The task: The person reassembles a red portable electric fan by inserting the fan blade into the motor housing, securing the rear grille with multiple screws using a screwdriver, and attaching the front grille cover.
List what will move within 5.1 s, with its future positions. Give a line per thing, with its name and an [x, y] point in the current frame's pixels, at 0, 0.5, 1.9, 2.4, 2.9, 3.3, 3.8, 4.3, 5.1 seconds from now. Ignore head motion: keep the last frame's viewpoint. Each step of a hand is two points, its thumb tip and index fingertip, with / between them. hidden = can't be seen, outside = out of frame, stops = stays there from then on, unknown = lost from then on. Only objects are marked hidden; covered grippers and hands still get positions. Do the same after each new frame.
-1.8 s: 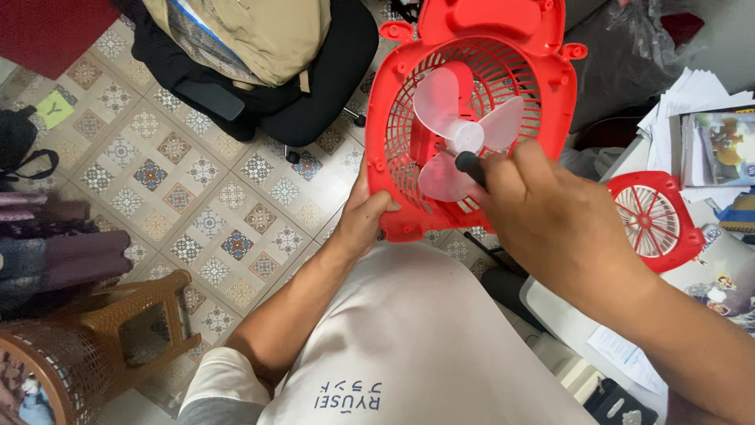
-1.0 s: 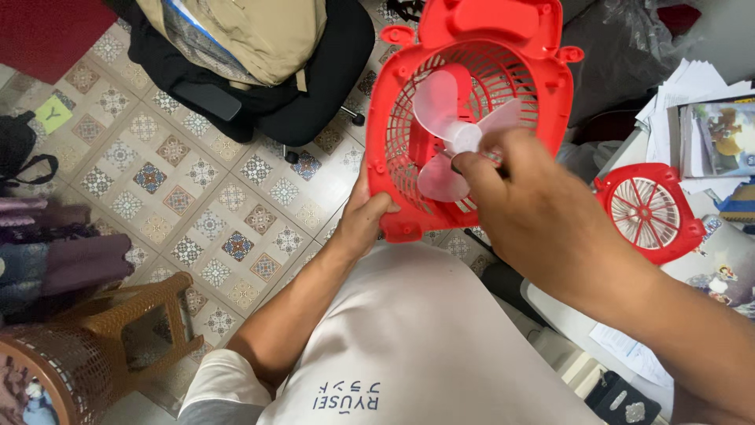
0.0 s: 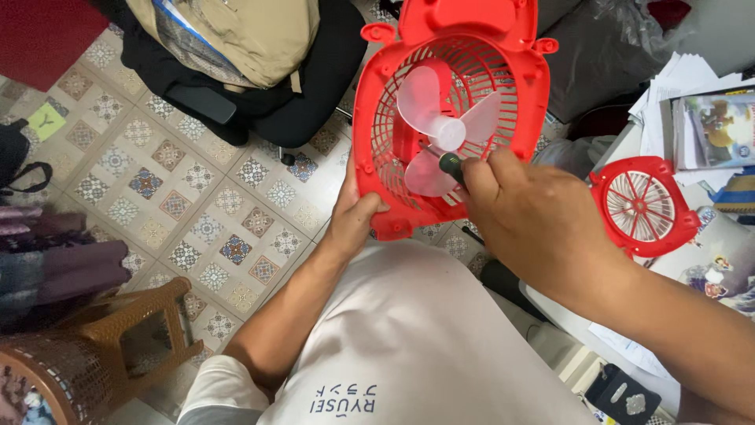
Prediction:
red fan housing with translucent blade: [451, 120] [456, 122] [453, 125] [453, 129] [420, 99] [444, 120] [467, 135] [458, 137] [458, 138]
green and yellow screwdriver: [455, 168] [460, 162] [460, 171] [471, 165] outside [740, 360] [626, 323] [621, 292] [624, 291]
left hand: [379, 202]/[370, 135] [381, 203]/[375, 139] [380, 204]/[373, 139] [382, 208]/[373, 143] [354, 193]/[357, 164] [376, 192]/[390, 165] [397, 195]/[410, 158] [397, 199]/[404, 147] [395, 199]/[404, 147]
right hand: [459, 192]/[490, 182] [464, 185]/[495, 173] [457, 190]/[494, 175] [463, 176]/[508, 175] outside outside [630, 327]/[633, 331] [629, 292]/[629, 300] [633, 289]/[630, 299]

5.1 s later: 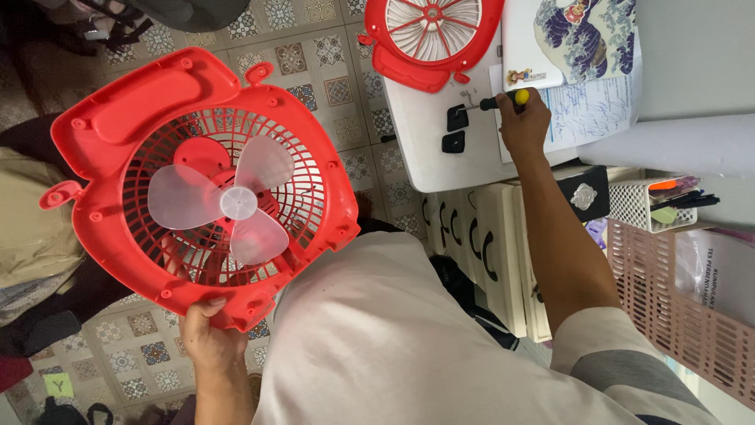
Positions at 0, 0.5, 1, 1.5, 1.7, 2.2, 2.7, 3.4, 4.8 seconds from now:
red fan housing with translucent blade: [210, 191] [255, 187] [308, 207] [321, 207] [309, 213] [290, 213] [284, 211] [282, 211] [288, 217]
green and yellow screwdriver: [497, 102] [541, 73] [440, 164] [355, 171] [329, 176] [305, 176] [289, 179] [286, 185] [289, 193]
small metal screw: hidden [459, 74] [293, 185] [250, 191] [231, 194] [212, 192] [198, 194] [196, 197] [194, 204]
left hand: [217, 305]/[183, 251] [232, 291]/[233, 267] [258, 323]/[257, 275] [262, 320]/[265, 279] [251, 324]/[257, 276] [237, 325]/[246, 272] [235, 325]/[241, 273] [234, 326]/[240, 275] [241, 332]/[246, 280]
right hand: [501, 94]/[508, 101] [559, 80]/[566, 67] [473, 185]/[477, 152] [376, 180]/[376, 151] [355, 187]/[349, 158] [323, 190]/[319, 158] [306, 196]/[295, 158] [309, 198]/[291, 166] [308, 209]/[294, 176]

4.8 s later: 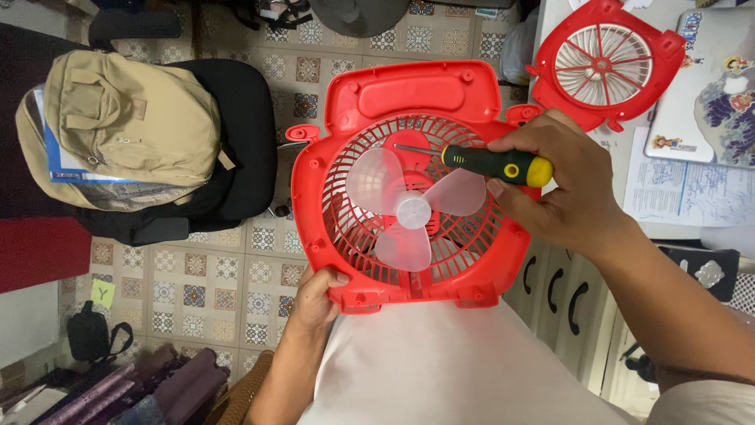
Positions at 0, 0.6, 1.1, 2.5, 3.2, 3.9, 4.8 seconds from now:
red fan housing with translucent blade: [413, 192] [440, 201] [445, 207] [434, 209] [437, 210] [439, 207] [432, 208]
green and yellow screwdriver: [484, 162] [469, 197] [467, 216] [474, 209] [467, 210] [480, 209] [485, 210]
left hand: [340, 279]/[354, 235] [362, 305]/[358, 252] [368, 305]/[344, 220] [356, 314]/[330, 223] [360, 316]/[331, 225] [360, 314]/[331, 225] [357, 308]/[328, 226]
right hand: [491, 182]/[501, 147] [480, 222]/[495, 172] [485, 258]/[499, 207] [483, 253]/[513, 182] [492, 257]/[509, 199] [502, 262]/[533, 204] [516, 254]/[534, 184]

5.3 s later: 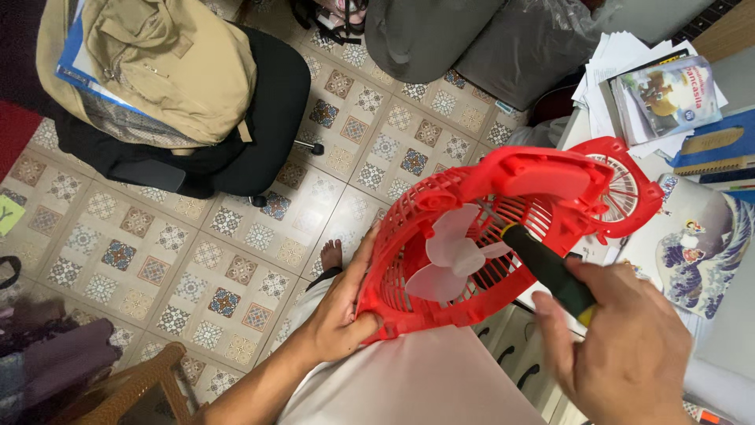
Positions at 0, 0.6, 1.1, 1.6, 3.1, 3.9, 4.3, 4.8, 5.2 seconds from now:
red fan housing with translucent blade: [475, 246] [477, 250] [475, 249] [466, 242] [403, 179] [395, 181] [405, 186] [398, 186] [404, 193]
green and yellow screwdriver: [538, 260] [535, 269] [527, 253] [522, 259] [613, 300] [585, 293] [584, 293] [587, 295] [644, 301]
small metal screw: hidden hidden hidden hidden hidden hidden hidden [561, 269] [584, 248]
left hand: [371, 315]/[375, 230] [374, 317]/[376, 230] [371, 317]/[374, 230] [367, 314]/[368, 227] [346, 270]/[350, 219] [349, 275]/[341, 214] [361, 275]/[350, 210] [351, 275]/[344, 216] [335, 271]/[338, 245]
right hand: [538, 301]/[573, 271] [531, 306]/[572, 282] [530, 290]/[556, 263] [520, 289]/[562, 265] [628, 308]/[625, 313] [596, 296]/[600, 303] [595, 296]/[599, 302] [599, 298]/[603, 304] [660, 320]/[669, 321]

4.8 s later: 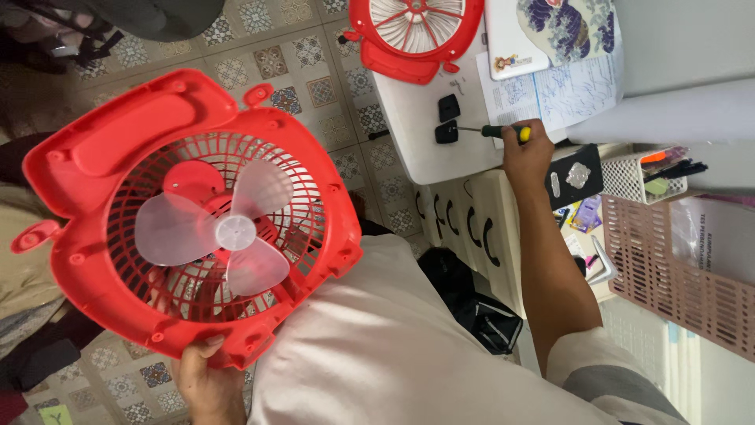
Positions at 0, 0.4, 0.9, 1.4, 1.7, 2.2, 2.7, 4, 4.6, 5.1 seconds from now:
red fan housing with translucent blade: [201, 220] [239, 202] [229, 202] [259, 216] [266, 212] [241, 228] [240, 228] [235, 226] [237, 226] [231, 233]
green and yellow screwdriver: [495, 132] [533, 107] [436, 201] [314, 207] [281, 204] [282, 197] [284, 190] [287, 202] [284, 204] [229, 260]
small metal screw: [457, 128] [449, 99] [303, 225] [201, 230] [194, 233] [203, 230] [209, 225] [209, 222] [208, 227] hidden
left hand: [214, 346]/[177, 292] [234, 325]/[223, 298] [224, 335]/[210, 289] [236, 353]/[228, 310] [241, 340]/[242, 314] [229, 352]/[205, 298] [230, 353]/[204, 298] [231, 351]/[220, 306] [234, 347]/[225, 305] [227, 359]/[198, 301]
right hand: [507, 127]/[515, 129] [557, 116]/[566, 110] [471, 216]/[474, 191] [334, 205]/[350, 195] [289, 198]/[303, 184] [293, 187]/[291, 170] [296, 180]/[293, 167] [299, 211]/[316, 186] [295, 207]/[301, 188] [254, 265]/[229, 253]

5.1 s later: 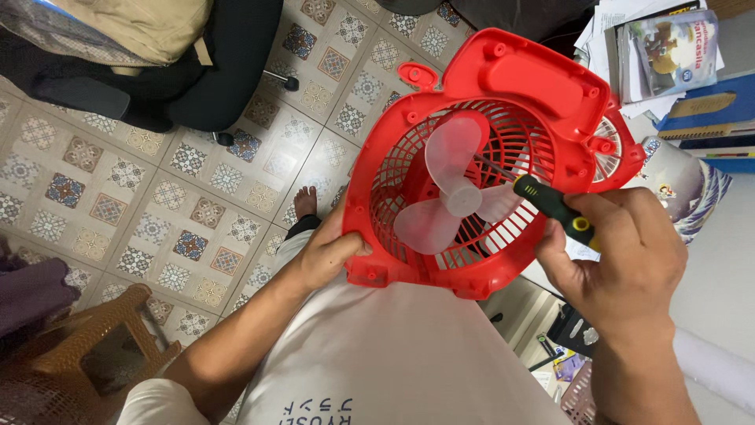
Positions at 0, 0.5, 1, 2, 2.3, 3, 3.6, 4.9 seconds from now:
red fan housing with translucent blade: [477, 172] [470, 171] [469, 174] [461, 171] [459, 172] [458, 177] [459, 168] [418, 132]
green and yellow screwdriver: [546, 201] [532, 195] [542, 190] [539, 169] [523, 177] [524, 176] [502, 179] [598, 289]
left hand: [361, 244]/[378, 185] [360, 245]/[378, 180] [360, 247]/[381, 191] [356, 241]/[376, 198] [356, 243]/[377, 200] [359, 245]/[379, 198] [357, 240]/[371, 179] [336, 197]/[346, 182]
right hand: [552, 219]/[580, 202] [538, 222]/[557, 185] [543, 208]/[574, 149] [536, 203]/[564, 125] [517, 200]/[548, 127] [513, 204]/[536, 130] [526, 211]/[510, 177] [600, 292]/[606, 295]

